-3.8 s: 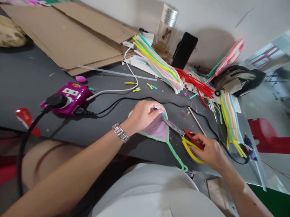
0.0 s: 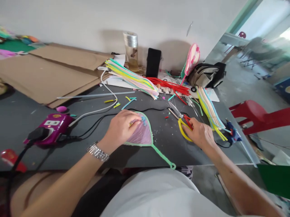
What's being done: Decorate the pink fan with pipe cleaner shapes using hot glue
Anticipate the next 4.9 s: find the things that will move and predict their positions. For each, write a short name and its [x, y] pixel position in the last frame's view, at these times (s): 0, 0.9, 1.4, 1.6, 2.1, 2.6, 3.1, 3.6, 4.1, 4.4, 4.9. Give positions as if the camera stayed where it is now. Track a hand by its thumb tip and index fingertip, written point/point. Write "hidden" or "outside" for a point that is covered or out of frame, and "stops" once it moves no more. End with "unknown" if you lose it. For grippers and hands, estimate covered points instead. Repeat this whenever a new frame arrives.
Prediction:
scissors with red and yellow handles: [181, 119] [169, 123] stops
blue hot glue gun: [232, 132] [232, 132] [233, 121] [234, 114] [177, 118] [167, 121] [164, 122] [164, 122] [164, 122] [163, 123] [177, 120]
right hand: [183, 126]/[189, 127] [241, 132]/[241, 137] unknown

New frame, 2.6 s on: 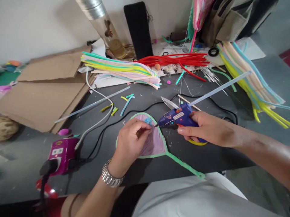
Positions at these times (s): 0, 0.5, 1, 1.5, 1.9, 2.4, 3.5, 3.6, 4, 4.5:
blue hot glue gun: [180, 117] [176, 118] [176, 119] [176, 118] [176, 119] [196, 112] [282, 99] stops
thin wooden stick: [188, 102] [188, 102] [188, 102] [188, 102] [188, 102] [188, 102] [188, 102] [188, 102] [198, 115] hidden
right hand: [175, 132]/[185, 136] [172, 133]/[183, 136] [170, 134]/[183, 135] [171, 131]/[183, 134] [172, 132]/[178, 133] [187, 127]/[193, 130] unknown

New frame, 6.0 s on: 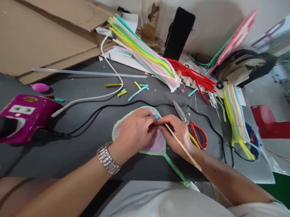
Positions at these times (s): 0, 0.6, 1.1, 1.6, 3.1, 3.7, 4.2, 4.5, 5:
thin wooden stick: [183, 146] [182, 147] [181, 146] [181, 145] [173, 148] [195, 121] [185, 126] [176, 114] [184, 115]
left hand: [155, 124]/[155, 127] [155, 124]/[155, 128] [154, 125]/[155, 127] [154, 125]/[155, 127] [153, 135]/[157, 131] stops
right hand: [162, 126]/[159, 125] [162, 126]/[159, 126] [162, 124]/[159, 124] [162, 125]/[159, 124] [161, 124]/[155, 124] [170, 122]/[166, 123] [164, 125]/[159, 127] [161, 121]/[158, 127] [163, 122]/[160, 129]

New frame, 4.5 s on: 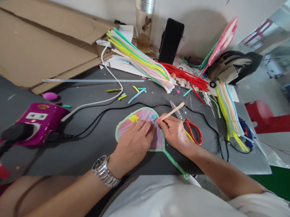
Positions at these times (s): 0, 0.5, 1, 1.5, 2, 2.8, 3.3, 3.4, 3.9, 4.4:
thin wooden stick: [172, 112] [178, 112] [169, 113] [173, 113] [178, 107] [175, 108] [174, 109] [180, 106] [170, 112] [179, 104]
right hand: [159, 120]/[157, 126] [160, 121]/[158, 127] [157, 122]/[156, 127] [158, 120]/[157, 127] [162, 117]/[161, 124] [160, 119]/[159, 127] [159, 120]/[159, 126] [163, 116]/[162, 122] [158, 120]/[158, 127] [162, 116]/[163, 122]

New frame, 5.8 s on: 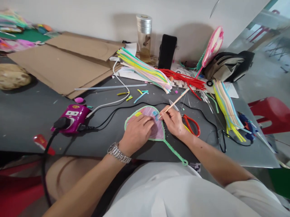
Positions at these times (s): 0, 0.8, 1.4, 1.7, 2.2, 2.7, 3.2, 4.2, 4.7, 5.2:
thin wooden stick: [174, 103] [186, 99] [189, 104] [191, 110] stops
pink fan with green rim and handle: [146, 124] [146, 124] [146, 124] [147, 125] [139, 124] [148, 131] [151, 135] [150, 112] [152, 114] [152, 114]
left hand: [152, 125]/[154, 126] [150, 123]/[156, 121] [126, 136]/[131, 130] [136, 149]/[135, 150] [153, 149]/[153, 141] [164, 164]/[163, 154] [172, 173]/[170, 147] [156, 118]/[152, 108] [154, 118]/[154, 111] [151, 118]/[152, 111]
right hand: [161, 112]/[161, 116] [171, 103]/[168, 107] [191, 115]/[192, 113] [170, 145]/[172, 147] [168, 157]/[169, 159] [185, 151]/[185, 143] [190, 149]/[189, 147] [164, 114]/[165, 112] [167, 115]/[164, 111] [164, 117]/[164, 116]

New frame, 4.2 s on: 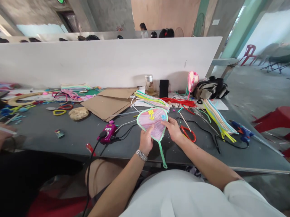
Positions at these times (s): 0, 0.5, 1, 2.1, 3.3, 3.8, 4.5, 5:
pink fan with green rim and handle: [153, 122] [155, 123] [154, 124] [156, 126] [152, 125] [155, 126] [163, 127] [163, 127]
pink and cream fan with flowers: [193, 81] [193, 81] [193, 81] [193, 81] [191, 81] [180, 83] [157, 86] [153, 100]
left hand: [156, 124]/[154, 120] [155, 125]/[155, 122] [153, 124]/[154, 122] [155, 126]/[156, 124] [157, 130]/[154, 126] unknown
right hand: [161, 121]/[162, 121] [163, 121]/[162, 121] [162, 125]/[162, 125] [168, 119]/[169, 123] [191, 92]/[190, 93] unknown

